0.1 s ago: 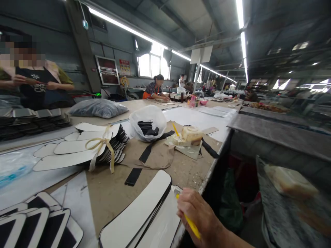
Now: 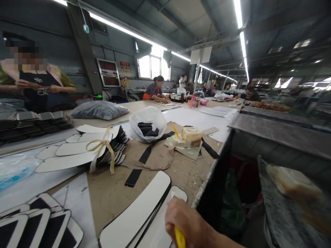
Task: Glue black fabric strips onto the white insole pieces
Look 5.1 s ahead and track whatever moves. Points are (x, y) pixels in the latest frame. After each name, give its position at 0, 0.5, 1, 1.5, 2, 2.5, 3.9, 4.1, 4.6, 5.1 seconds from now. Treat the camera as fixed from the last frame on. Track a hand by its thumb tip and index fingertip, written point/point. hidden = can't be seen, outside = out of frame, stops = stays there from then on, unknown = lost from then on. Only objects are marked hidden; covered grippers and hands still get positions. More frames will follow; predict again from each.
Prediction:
yellow-handled glue brush: (177, 226) (179, 238) outside (198, 201) outside outside (180, 191) (179, 192) (181, 187) (186, 182)
black fabric strip: hidden hidden hidden (191, 223) outside outside (164, 238) (164, 239) (163, 237) (161, 233)

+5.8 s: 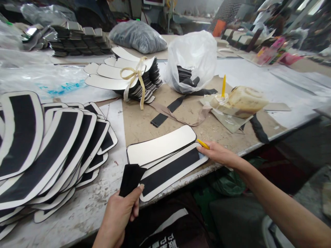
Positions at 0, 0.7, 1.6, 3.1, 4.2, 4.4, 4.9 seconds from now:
yellow-handled glue brush: (207, 147) (215, 173) hidden (153, 144) (209, 144) (163, 196) (171, 190)
bunch of black fabric strips: (131, 180) (89, 208) (53, 227) (116, 157) (126, 180) (130, 190) (147, 191)
white insole piece: (173, 172) (167, 186) (153, 188) outside stops
black fabric strip: (172, 172) (171, 180) (159, 182) (1, 152) stops
left hand: (145, 184)/(137, 209) (116, 207)/(113, 214) (79, 226)/(89, 217) (128, 157)/(127, 157) unknown
right hand: (196, 147)/(198, 153) (201, 158)/(207, 168) unknown

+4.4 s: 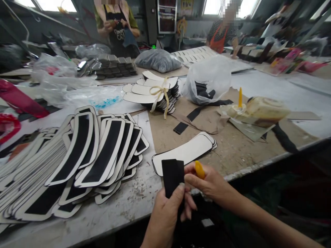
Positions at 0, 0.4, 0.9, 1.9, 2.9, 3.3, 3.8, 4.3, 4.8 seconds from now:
yellow-handled glue brush: (203, 185) (206, 183) (189, 153) (175, 156) (210, 140) (215, 138) (216, 138) (218, 146) (216, 142)
bunch of black fabric strips: (173, 179) (183, 184) (145, 168) (148, 164) (150, 166) stops
black fabric strip: hidden (198, 173) (186, 164) (175, 164) (178, 156) (178, 156) (180, 155) (181, 155) (182, 158)
left hand: (185, 181)/(191, 190) (196, 187)/(200, 197) (157, 166)/(153, 170) (159, 163)/(155, 170) (161, 165)/(157, 173) (162, 167)/(156, 175) (162, 165)/(159, 173) stops
right hand: (185, 177)/(188, 181) (199, 162)/(199, 173) (181, 161)/(186, 163) (173, 162)/(176, 160) (195, 143)/(201, 141) (196, 140)/(204, 138) (207, 135)/(208, 138) (211, 143)/(207, 139) (208, 139)/(204, 137)

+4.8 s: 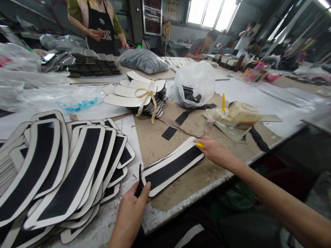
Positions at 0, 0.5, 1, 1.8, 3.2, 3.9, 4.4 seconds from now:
yellow-handled glue brush: (206, 148) (213, 148) (220, 159) hidden (212, 182) (218, 187) (216, 170)
bunch of black fabric strips: (140, 183) (138, 183) (140, 182) (118, 211) (113, 214) (112, 217) (112, 214)
white insole piece: (173, 167) (177, 167) (186, 173) (186, 197) (164, 203) (173, 203) (172, 199)
black fabric strip: (173, 167) (177, 168) (185, 173) (186, 191) (167, 197) (173, 198) (172, 194)
left hand: (152, 181)/(147, 186) (152, 182)/(148, 193) (153, 182)/(148, 189) (138, 212)/(136, 210) (126, 213)/(129, 203) (129, 212)/(130, 205) (135, 213)/(132, 205)
right hand: (198, 145)/(194, 143) (202, 146)/(199, 146) (207, 159)/(212, 163) unknown

